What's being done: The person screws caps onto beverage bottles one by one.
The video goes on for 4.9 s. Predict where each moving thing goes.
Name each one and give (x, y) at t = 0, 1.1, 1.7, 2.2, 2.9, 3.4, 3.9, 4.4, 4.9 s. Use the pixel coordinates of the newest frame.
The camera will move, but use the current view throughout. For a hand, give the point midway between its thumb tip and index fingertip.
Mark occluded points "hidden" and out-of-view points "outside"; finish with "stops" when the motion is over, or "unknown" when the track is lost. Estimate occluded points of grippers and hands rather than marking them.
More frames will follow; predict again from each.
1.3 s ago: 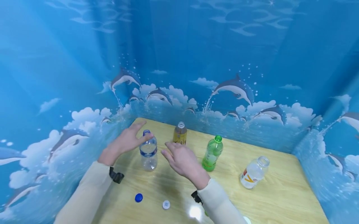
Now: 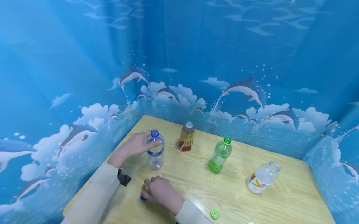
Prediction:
clear water bottle with blue label: (155, 151) (156, 152) (163, 155) (179, 165) stops
blue bottle cap: (143, 198) (148, 191) (181, 163) (191, 145) (186, 148) (185, 147) stops
left hand: (155, 136) (157, 137) (166, 140) (186, 148) (189, 155) (190, 153) stops
right hand: (144, 190) (149, 192) (181, 166) (191, 149) (188, 152) (184, 150) (184, 149) (181, 145) (182, 148)

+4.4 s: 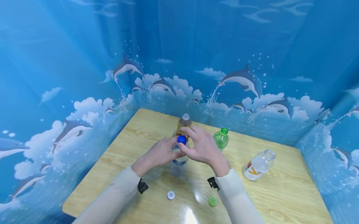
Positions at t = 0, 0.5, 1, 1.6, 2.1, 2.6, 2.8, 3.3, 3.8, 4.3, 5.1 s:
clear water bottle with blue label: (179, 158) (180, 158) (180, 158) (180, 159) (180, 158) (180, 158) (181, 159) (181, 158) (180, 158) (179, 156) (167, 143)
blue bottle cap: (182, 139) (182, 139) (182, 140) (182, 141) (183, 140) (183, 140) (184, 141) (183, 140) (183, 140) (181, 138) (168, 126)
left hand: (187, 145) (187, 144) (187, 145) (186, 146) (187, 145) (187, 145) (187, 145) (187, 146) (184, 145) (182, 144) (167, 134)
right hand: (179, 138) (180, 141) (180, 140) (180, 141) (182, 142) (181, 142) (181, 142) (183, 144) (184, 143) (181, 141) (166, 129)

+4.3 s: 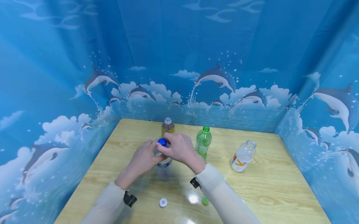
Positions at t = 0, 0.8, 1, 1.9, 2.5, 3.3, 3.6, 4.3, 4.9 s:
clear water bottle with blue label: (164, 161) (150, 149) (147, 146) (142, 140) stops
blue bottle cap: (162, 142) (149, 132) (143, 128) (138, 122) stops
amber iced tea bottle: (168, 131) (168, 131) (168, 131) (168, 131) (168, 132) (168, 133) (169, 133) (170, 133) (170, 145)
left hand: (165, 148) (150, 140) (144, 136) (137, 129) (137, 148) (166, 131) (165, 128) (168, 127) (168, 138)
right hand: (163, 146) (147, 135) (142, 130) (137, 123) (147, 124) (172, 125) (172, 124) (176, 124) (177, 137)

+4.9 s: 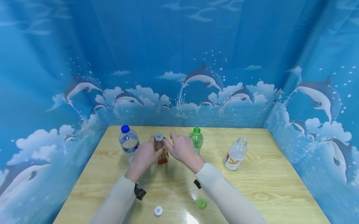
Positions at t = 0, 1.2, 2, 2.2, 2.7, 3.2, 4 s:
amber iced tea bottle: (161, 150) (159, 171) stops
small white bottle cap with printed top: (158, 211) (158, 211) (157, 209) (157, 209) (174, 183) (169, 154) (157, 158)
left hand: (159, 143) (158, 161) (158, 164) stops
right hand: (167, 141) (160, 197) (156, 206) (155, 208) (172, 183) (168, 158) (153, 161)

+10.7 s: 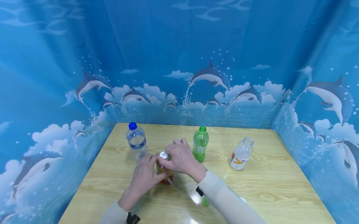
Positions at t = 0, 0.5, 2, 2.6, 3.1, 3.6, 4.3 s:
amber iced tea bottle: (165, 169) (165, 170) (168, 161) (169, 151) (169, 148) stops
small white bottle cap with printed top: (163, 155) (164, 155) (167, 146) (167, 137) stops
left hand: (165, 165) (165, 165) (169, 157) (167, 146) (163, 147) (172, 147) (192, 143)
right hand: (163, 159) (164, 159) (169, 150) (185, 151) (193, 153) (199, 156) (209, 157)

